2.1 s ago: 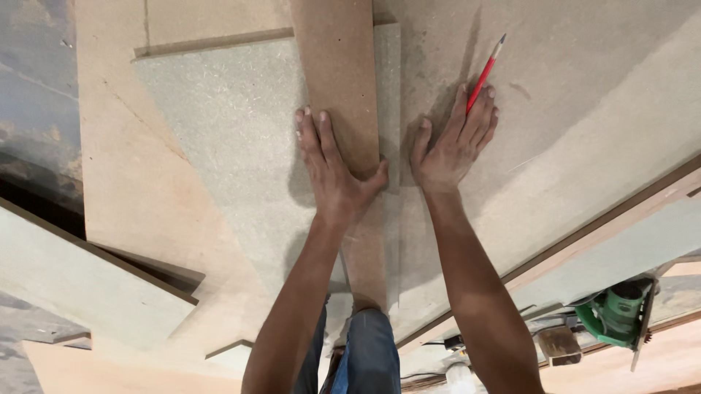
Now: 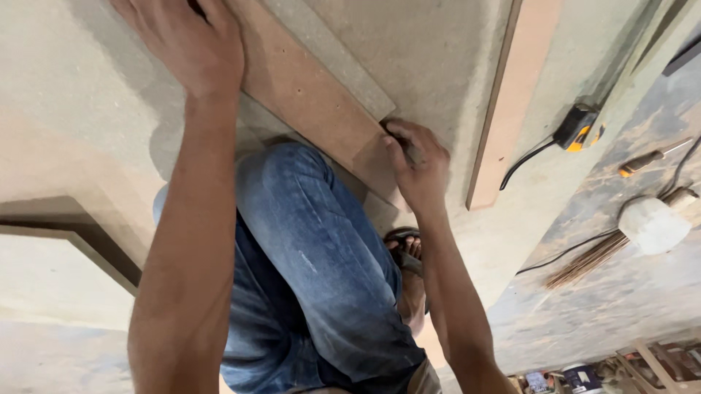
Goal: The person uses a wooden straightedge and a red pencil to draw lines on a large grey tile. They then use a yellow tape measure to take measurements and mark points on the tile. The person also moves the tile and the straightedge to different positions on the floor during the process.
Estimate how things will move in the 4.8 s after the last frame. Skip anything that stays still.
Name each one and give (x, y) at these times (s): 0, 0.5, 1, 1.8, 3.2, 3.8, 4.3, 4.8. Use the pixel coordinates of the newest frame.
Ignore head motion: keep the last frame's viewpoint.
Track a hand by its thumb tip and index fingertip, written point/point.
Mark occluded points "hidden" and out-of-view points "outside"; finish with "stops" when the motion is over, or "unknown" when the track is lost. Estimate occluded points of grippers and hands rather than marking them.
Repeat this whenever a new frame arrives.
wide wooden straightedge: (287, 68) (292, 61) (288, 39) outside outside outside outside outside
right hand: (389, 139)/(393, 126) (387, 128)/(389, 112) (386, 117)/(389, 101) outside unknown

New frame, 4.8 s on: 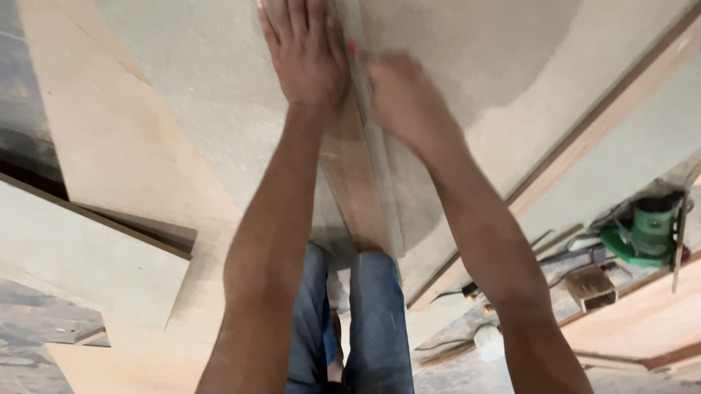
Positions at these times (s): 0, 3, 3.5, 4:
red pencil: (354, 49) (369, 131) (390, 205) (404, 255)
wide wooden straightedge: (324, 71) (340, 160) (347, 169) (356, 184)
left hand: (328, 17)/outside (362, 175)/(356, 135) (355, 175)/(350, 136) (355, 172)/(338, 145)
right hand: (383, 84)/(364, 63) (375, 141)/(368, 128) unknown

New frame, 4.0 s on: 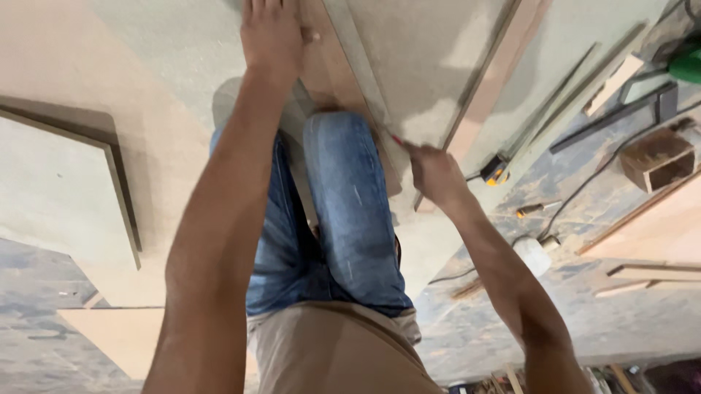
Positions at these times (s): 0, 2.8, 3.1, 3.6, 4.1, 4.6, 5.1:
red pencil: (401, 143) (425, 133) (411, 127) (384, 125) (390, 126) (392, 131) (392, 139)
wide wooden straightedge: (318, 46) outside outside outside outside (327, 58) (331, 69)
left hand: (317, 35)/outside outside (289, 60)/(268, 25) (312, 75)/(292, 42) (311, 85)/(296, 52) (315, 93)/(296, 62) (318, 99)/(298, 67)
right hand: (419, 164)/(400, 143) (421, 153)/(429, 141) (406, 127)/(406, 118) (378, 124)/(380, 111) (384, 122)/(385, 113) (383, 127)/(385, 115) (384, 135)/(385, 120)

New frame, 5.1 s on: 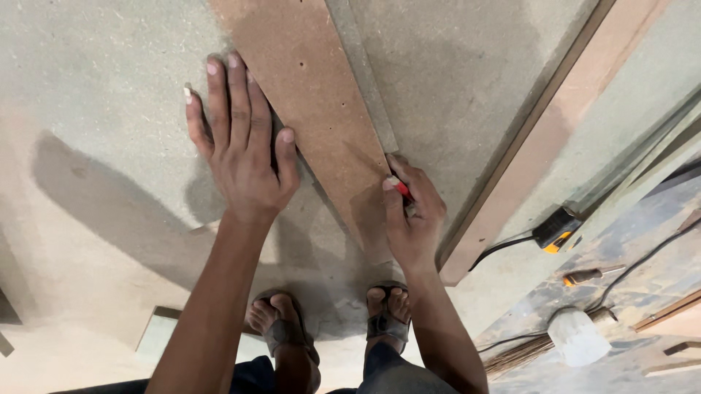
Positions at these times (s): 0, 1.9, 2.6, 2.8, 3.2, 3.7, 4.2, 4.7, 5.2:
red pencil: (402, 189) outside hidden hidden hidden hidden hidden hidden hidden
wide wooden straightedge: (298, 71) outside hidden hidden hidden hidden hidden outside outside
left hand: (283, 124)/(253, 73) outside unknown
right hand: (390, 182)/(392, 159) outside unknown

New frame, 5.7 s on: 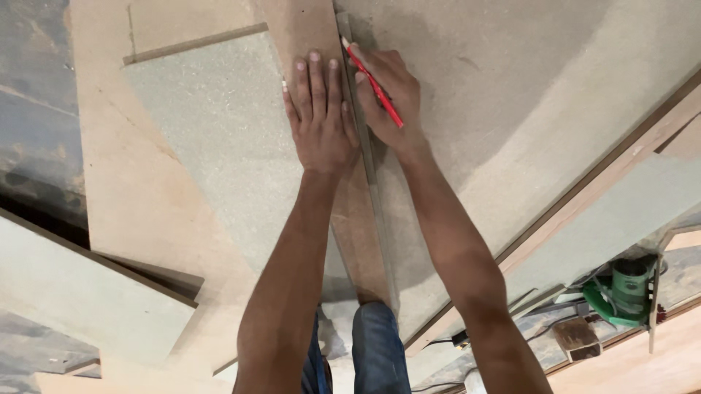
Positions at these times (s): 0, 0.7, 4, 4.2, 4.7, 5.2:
red pencil: (373, 84) (394, 212) hidden hidden (417, 325) (410, 312)
wide wooden straightedge: (326, 115) (329, 121) (350, 205) (349, 201) (357, 224) (365, 245)
left hand: (342, 103)/(331, 63) (338, 97)/(330, 57) (368, 224)/(365, 202) (368, 223)/(365, 201) unknown
right hand: (362, 69)/(356, 41) (383, 201)/(374, 177) unknown

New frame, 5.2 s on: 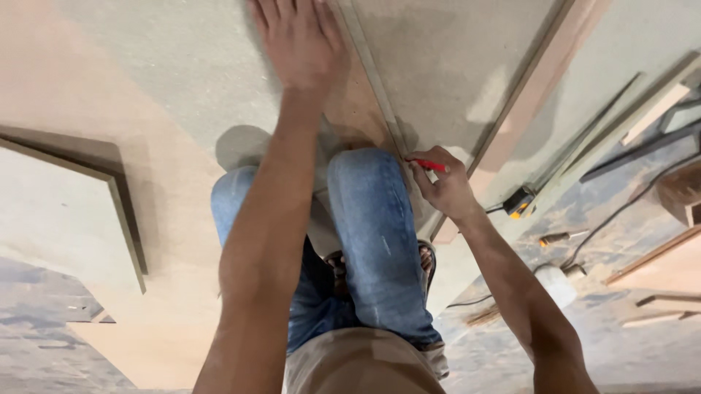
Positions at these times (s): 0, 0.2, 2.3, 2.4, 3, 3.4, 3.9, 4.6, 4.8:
red pencil: (427, 164) (422, 144) (415, 119) (438, 192) (412, 183) (431, 174) (488, 162) (442, 176) (472, 255)
wide wooden straightedge: (334, 60) (322, 40) hidden hidden (342, 70) (369, 70) (472, 92) (468, 151) hidden
large grey tile: (225, 60) (225, 60) (225, 60) (225, 60) (225, 60) (225, 60) (270, 45) (270, 124) (208, 213)
right hand: (413, 163)/(410, 155) (406, 143)/(402, 135) (397, 105)/(388, 89) (425, 186)/(414, 174) (379, 191)/(408, 163) (390, 186)/(431, 154) (450, 157)/(492, 148) (425, 167)/(426, 159) (435, 247)/(438, 251)

